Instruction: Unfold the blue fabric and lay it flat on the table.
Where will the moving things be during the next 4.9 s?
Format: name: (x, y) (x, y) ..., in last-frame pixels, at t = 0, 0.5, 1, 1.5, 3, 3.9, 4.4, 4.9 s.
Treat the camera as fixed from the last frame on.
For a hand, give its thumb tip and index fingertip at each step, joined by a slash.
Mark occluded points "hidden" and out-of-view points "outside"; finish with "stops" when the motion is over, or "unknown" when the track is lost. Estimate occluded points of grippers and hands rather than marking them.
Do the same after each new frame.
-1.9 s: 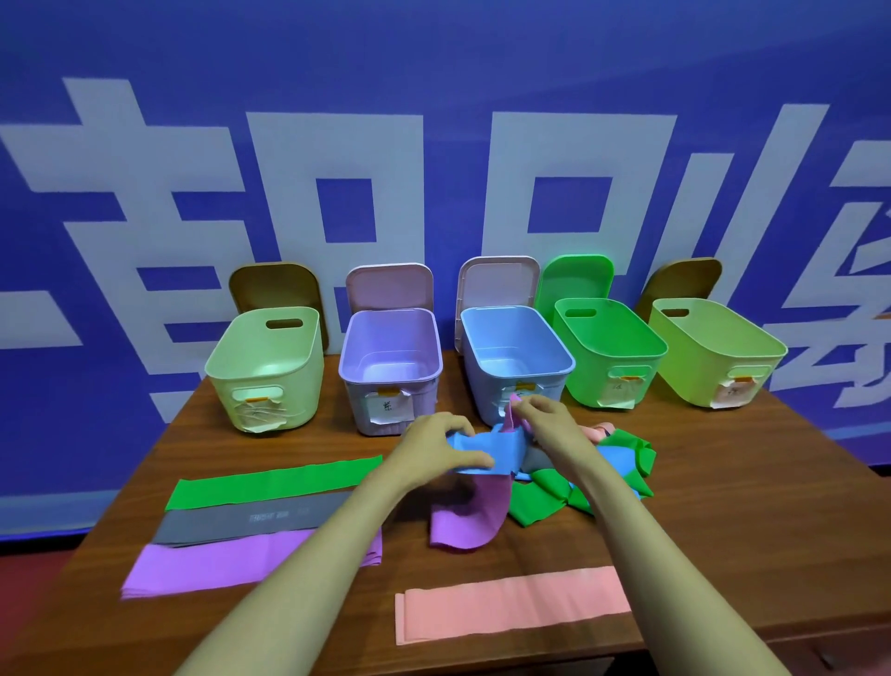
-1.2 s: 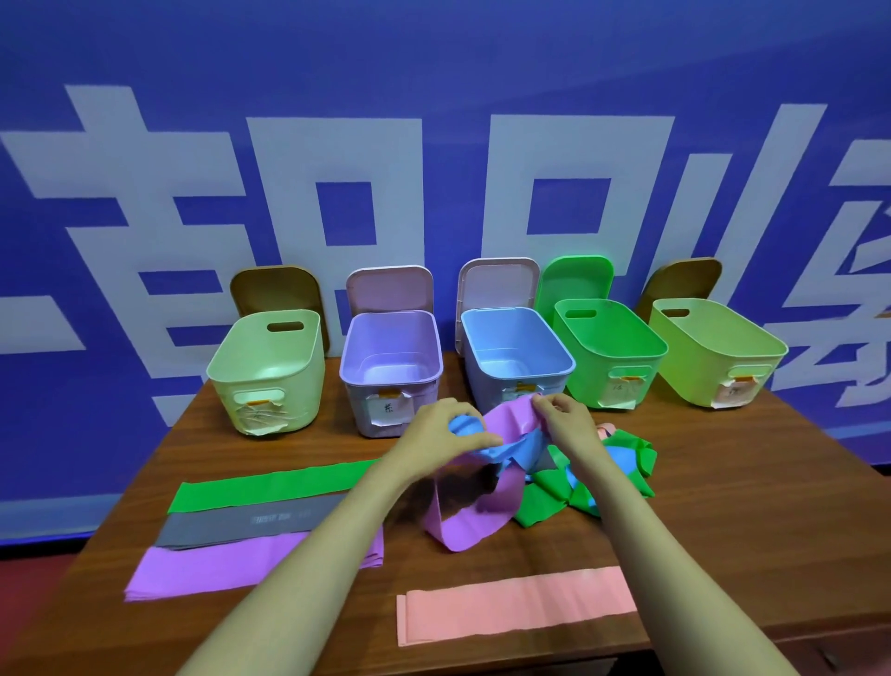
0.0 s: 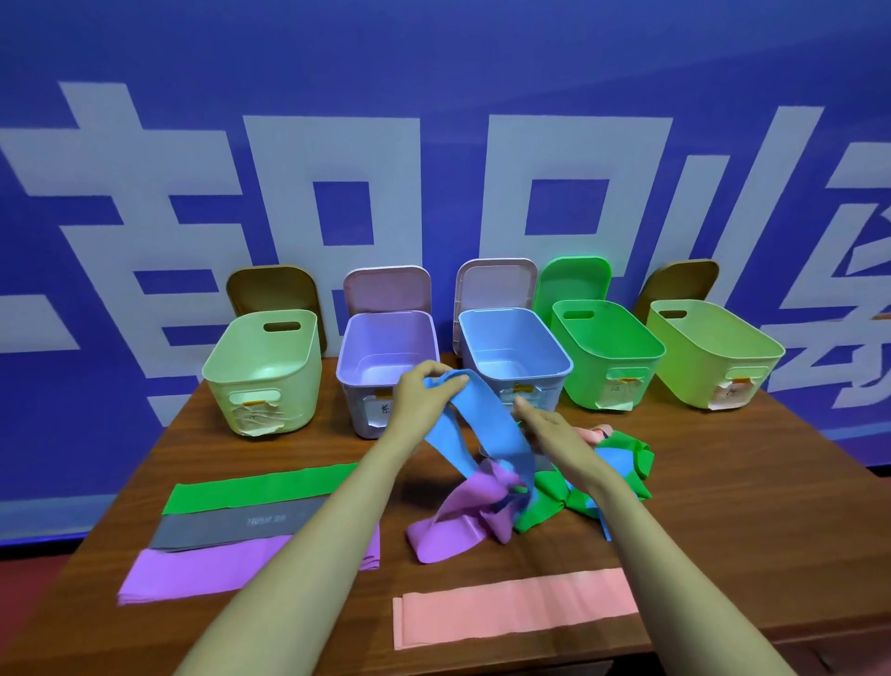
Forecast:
blue fabric band: (487, 422) (465, 429) (438, 458) (426, 421) (474, 407) (454, 433) (475, 351) (472, 373)
pinkish-purple fabric band: (466, 513) (466, 513) (446, 523) (483, 432) (516, 485) stops
left hand: (462, 377)/(456, 377) (443, 408)/(438, 420) (425, 453)/(432, 450) (398, 428)/(409, 427) (436, 405)/(430, 407) (460, 376)/(456, 361) (457, 414)/(455, 402) (452, 433)/(435, 435)
right hand: (508, 403)/(494, 426) (523, 403)/(518, 402) (472, 485)/(480, 472) (509, 364)/(509, 369) (525, 368)/(523, 376) (473, 376)/(472, 372) (504, 240)/(502, 239) (518, 262)/(515, 260)

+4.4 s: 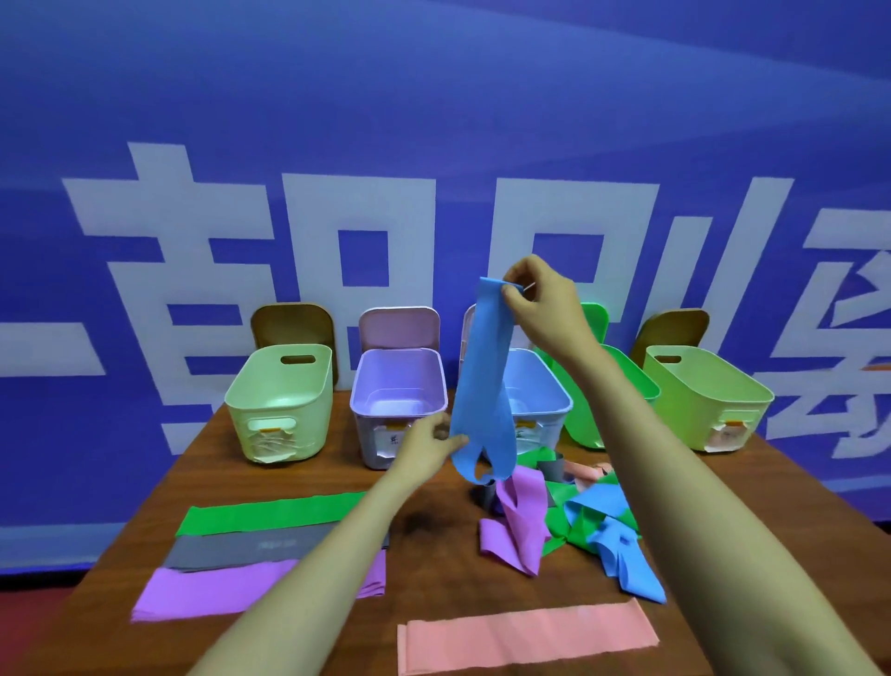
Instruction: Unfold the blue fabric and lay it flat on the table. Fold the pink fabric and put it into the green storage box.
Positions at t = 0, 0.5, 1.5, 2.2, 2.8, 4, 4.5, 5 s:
blue fabric band: (483, 383) (477, 405) (462, 416) (399, 494) (270, 613) (212, 666) (276, 625) (276, 625)
left hand: (464, 443)/(463, 432) (459, 461)/(444, 462) (472, 430)/(462, 404) (332, 544)/(324, 522) (195, 589)/(167, 571) (267, 633)/(261, 646) (461, 560)/(457, 546) (495, 545)/(483, 527)
right hand: (510, 286)/(509, 285) (522, 305)/(520, 304) (483, 311)/(477, 310) (495, 424)/(492, 414) (418, 569)/(421, 544) (379, 629)/(378, 614) (513, 541)/(519, 517) (538, 488)/(540, 487)

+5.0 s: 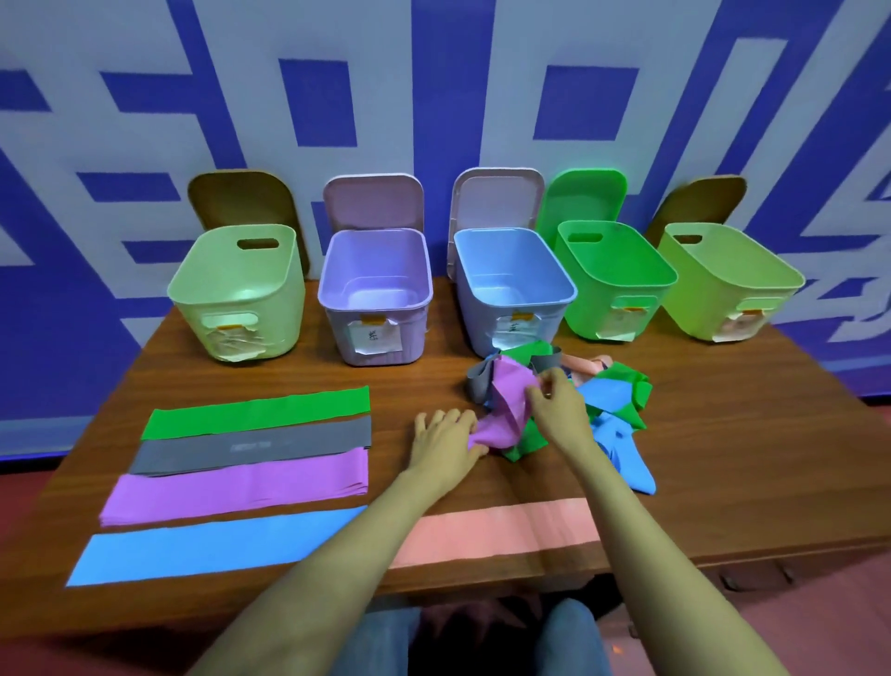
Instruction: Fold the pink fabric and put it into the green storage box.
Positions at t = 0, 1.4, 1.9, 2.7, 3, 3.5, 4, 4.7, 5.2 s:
pinkish-purple fabric band: (504, 404) (470, 348) (465, 339) (440, 369) (437, 360) (443, 401) (455, 381) (440, 348) (456, 276)
left hand: (484, 443)/(472, 425) (435, 386)/(437, 363) (394, 324)/(382, 315) (391, 342)/(364, 370) (383, 331)/(388, 344) (438, 340)/(433, 322) (426, 329)/(430, 354) (451, 268)/(441, 255) (463, 335)/(459, 322)
right hand: (533, 387)/(535, 387) (520, 258)/(522, 259) (528, 256)/(532, 258) (524, 295)/(533, 304) (503, 325)/(525, 316) (478, 382)/(468, 368) (458, 351)/(458, 333) (467, 249)/(464, 249) (487, 123)/(481, 126)

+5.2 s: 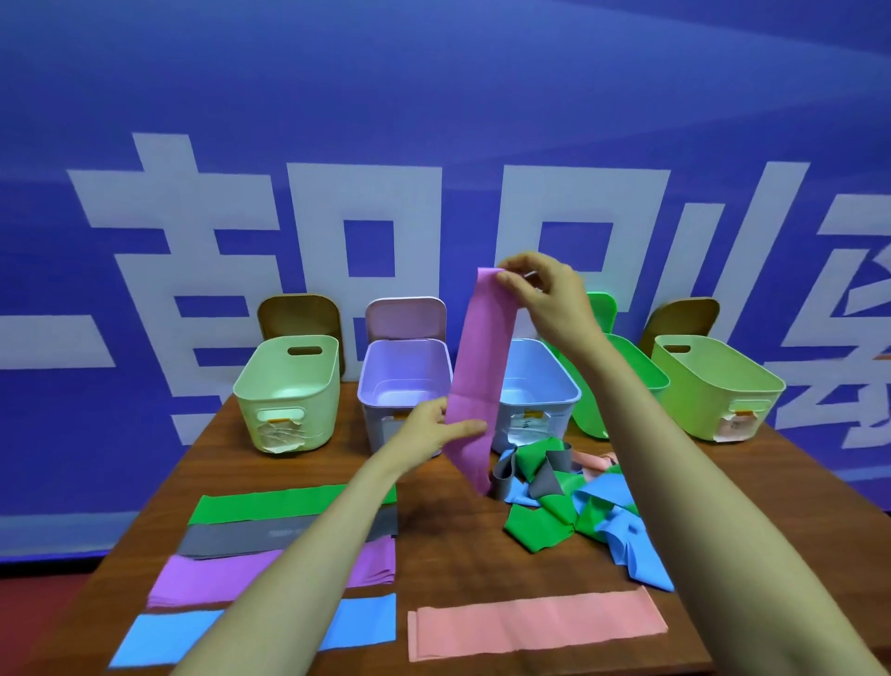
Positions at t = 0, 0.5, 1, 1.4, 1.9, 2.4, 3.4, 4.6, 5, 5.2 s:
pinkish-purple fabric band: (480, 376) (435, 422) (352, 522) (282, 556) (273, 572) (281, 574) (257, 570) stops
green fabric band: (593, 516) (593, 516) (593, 516) (593, 516) (593, 516) (593, 516) (593, 516) (542, 432) (500, 412) (494, 438)
blue fabric band: (626, 530) (626, 530) (626, 530) (626, 530) (626, 530) (626, 530) (626, 530) (548, 447) (490, 441) (468, 439)
left hand: (485, 425)/(481, 414) (395, 483)/(385, 478) (280, 521)/(266, 502) (193, 550)/(168, 538) (187, 567)/(165, 556) (191, 590)/(180, 595) (517, 520)/(502, 495) (535, 456)/(530, 421) (461, 397)/(453, 393) (454, 402)/(452, 400)
right hand: (501, 272)/(497, 274) (507, 341)/(504, 339) (468, 489)/(459, 488) (387, 540)/(389, 542) (378, 556)/(379, 558) (379, 552)/(383, 543) (553, 518)/(550, 489) (539, 390)/(537, 383) (518, 394)/(518, 393) (503, 391)/(500, 405)

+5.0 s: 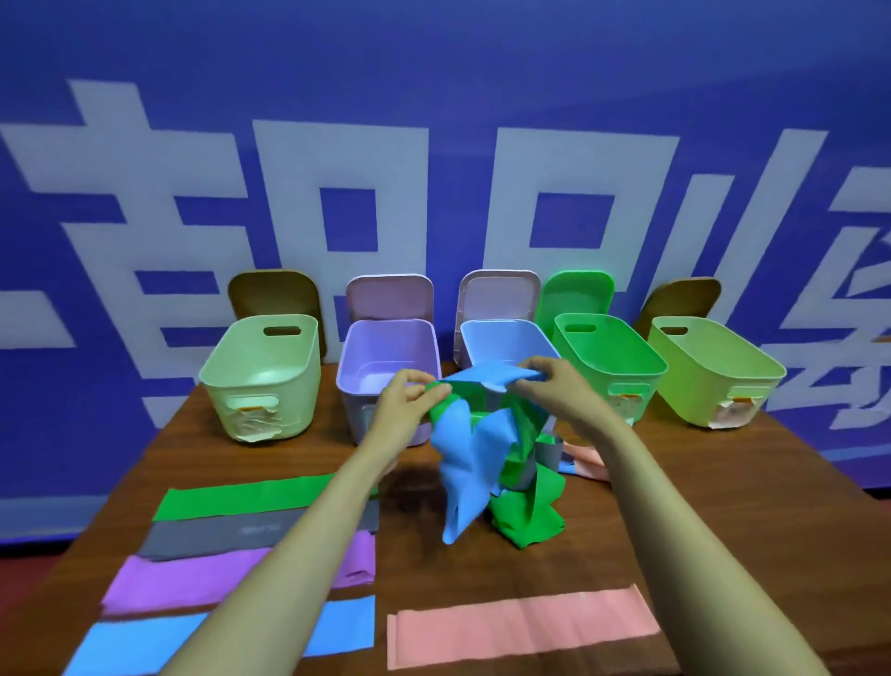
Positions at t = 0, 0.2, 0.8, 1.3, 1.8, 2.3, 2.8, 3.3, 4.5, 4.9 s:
green fabric band: (487, 411) (482, 441) (481, 428) (470, 439) (483, 416) (461, 461) (452, 446) (457, 408) (467, 402) (458, 460)
blue fabric band: (476, 439) (453, 438) (478, 439) (484, 457) (493, 465) (496, 462) (490, 463) (490, 478) (481, 496) (490, 491)
left hand: (446, 389)/(437, 384) (439, 393)/(436, 391) (457, 415)/(442, 403) (446, 391)/(439, 392) (441, 381)/(447, 386) (458, 442)/(440, 441) (431, 413)/(422, 402) (452, 351)/(465, 350) (452, 355)/(464, 346) (454, 424)/(451, 415)
right hand: (508, 385)/(508, 384) (492, 382)/(488, 399) (518, 365)/(511, 371) (530, 401)/(523, 408) (532, 413)/(536, 427) (539, 402)/(541, 412) (509, 401)/(512, 388) (528, 421)/(540, 424) (531, 416)/(527, 425) (534, 397)/(530, 403)

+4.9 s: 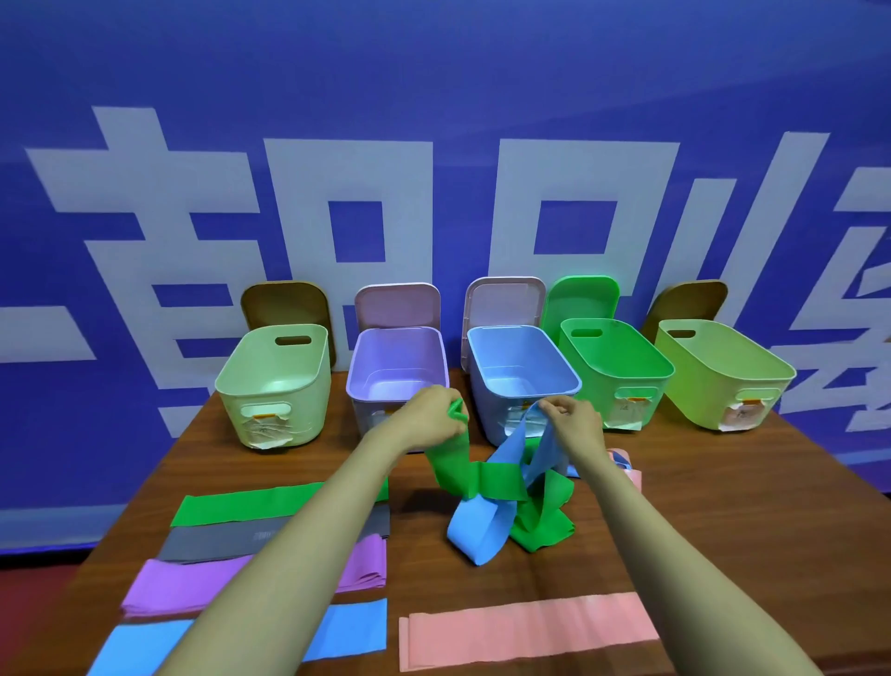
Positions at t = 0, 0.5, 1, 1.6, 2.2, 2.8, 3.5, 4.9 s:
green fabric band: (466, 464) (444, 445) (434, 462) (437, 467) (436, 487) (444, 500) (459, 448) (459, 481)
blue fabric band: (498, 495) (487, 502) (486, 498) (477, 443) (485, 442) (493, 393) (530, 472) (535, 506)
left hand: (462, 429)/(459, 419) (431, 386)/(433, 382) (417, 416)/(420, 416) (431, 429)/(426, 433) (409, 425)/(408, 437) (408, 430)/(404, 439) (454, 345)/(452, 351) (458, 410)/(462, 407)
right hand: (540, 401)/(537, 407) (510, 427)/(523, 438) (461, 518)/(486, 496) (484, 400)/(493, 405) (497, 379)/(509, 382) (540, 335)/(545, 343) (518, 478)/(523, 460) (507, 409)/(490, 405)

